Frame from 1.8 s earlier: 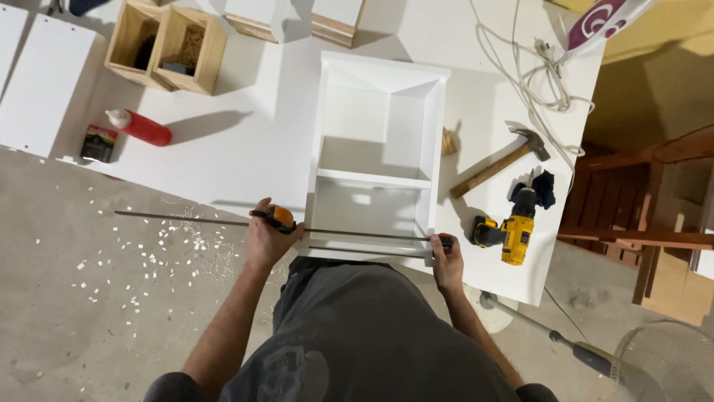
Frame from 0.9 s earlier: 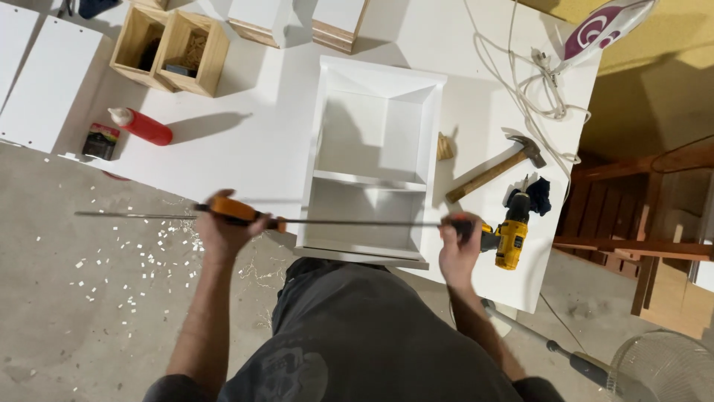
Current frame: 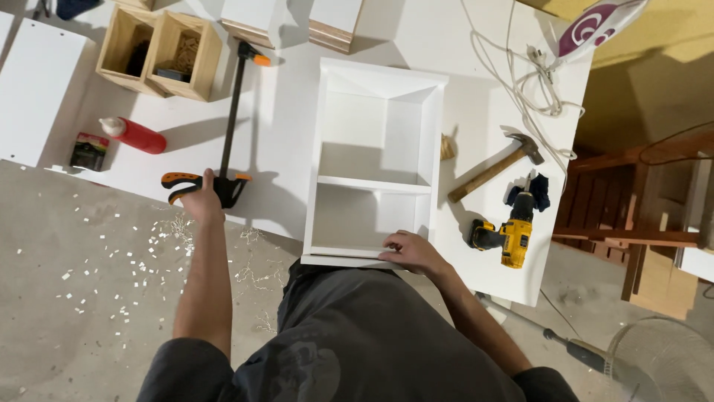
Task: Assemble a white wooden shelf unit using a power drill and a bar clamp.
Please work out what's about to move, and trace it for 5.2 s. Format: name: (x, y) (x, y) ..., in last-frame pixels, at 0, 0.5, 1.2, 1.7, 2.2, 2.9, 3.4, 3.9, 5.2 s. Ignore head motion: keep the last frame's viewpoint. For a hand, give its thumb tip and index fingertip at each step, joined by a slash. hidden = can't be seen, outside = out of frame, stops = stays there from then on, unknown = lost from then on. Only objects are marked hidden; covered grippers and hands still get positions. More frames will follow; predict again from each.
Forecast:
loose white board: (357, 254) (354, 255) (365, 254) (373, 256) (373, 257) (366, 241) (368, 234) (372, 214) (259, 121)
left hand: (216, 169)/(199, 186) (216, 161)/(197, 184) (351, 245)/(351, 243) (365, 254)/(363, 250) (367, 255)/(363, 249) (337, 246)/(336, 239) (334, 236)/(337, 228) (339, 217)/(339, 209) (254, 148)/(244, 147)
right hand: (379, 257)/(384, 247) (374, 258)/(378, 250) (373, 255)/(379, 251) (379, 257)/(384, 257) (382, 255)/(392, 259) (394, 249)/(396, 241) (392, 241)/(392, 232) (399, 221)/(405, 219) (420, 204)/(446, 175)

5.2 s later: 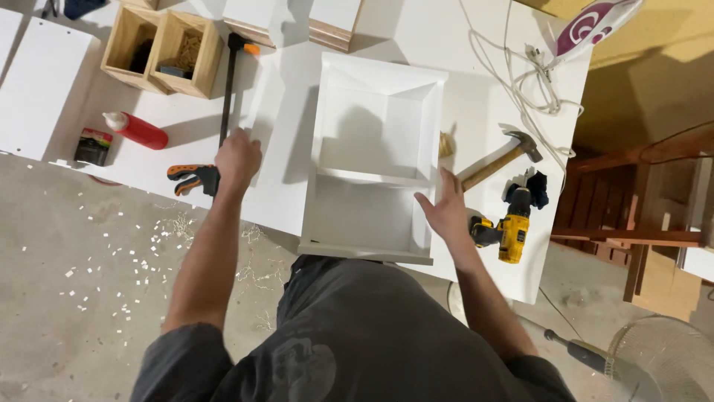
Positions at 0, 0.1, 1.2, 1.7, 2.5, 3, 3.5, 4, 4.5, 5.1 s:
white wooden shelf unit: (374, 164) (374, 165) (375, 167) (371, 166) (405, 86) (417, 57) (364, 125) (358, 159) (360, 148) (359, 150)
left hand: (255, 143)/(245, 142) (255, 137)/(246, 136) (252, 136)/(235, 127) (326, 153)/(306, 152) (369, 24)/outside (582, 3)/(573, 23) (334, 172)/(290, 127) (312, 175)/(296, 148) (312, 159)/(300, 135) (310, 158)/(292, 138)
right hand: (416, 197)/(443, 168) (418, 201)/(445, 176) (417, 223)/(430, 214) (416, 154)/(435, 156) (443, 163)/(432, 169) (558, 97)/(587, 61) (448, 174)/(454, 168) (414, 187)/(419, 182) (414, 179)/(417, 177) (423, 171)/(424, 174)

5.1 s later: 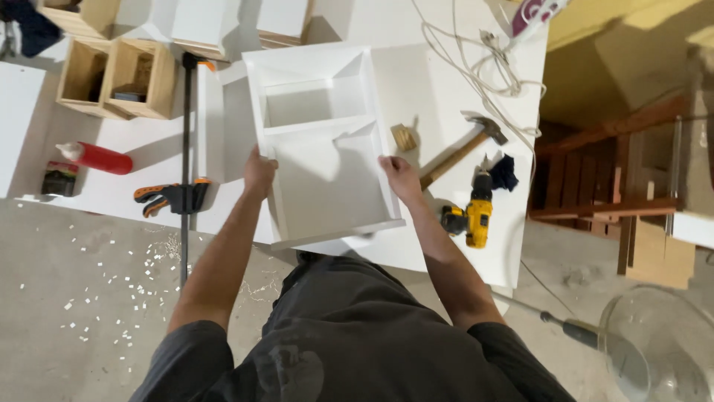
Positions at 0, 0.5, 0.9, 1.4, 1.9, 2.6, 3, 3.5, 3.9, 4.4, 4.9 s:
yellow cordless drill: (475, 214) (475, 214) (468, 226) (379, 313) (381, 311) (390, 309) (386, 307) (386, 309) (386, 312) stops
left hand: (274, 161)/(254, 143) (373, 202)/(392, 192) (383, 212)/(386, 212) (374, 231)/(378, 231) (375, 230)/(380, 234) (373, 228)/(382, 234) (373, 226)/(381, 232) (376, 230)/(382, 236) stops
right hand: (385, 160)/(389, 163) (441, 241)/(475, 239) (448, 221)/(452, 226) (368, 290)/(357, 301) (370, 285)/(356, 297) (375, 290)/(367, 299) (371, 288)/(364, 293) (371, 291)/(364, 294) (372, 293)/(365, 295) stops

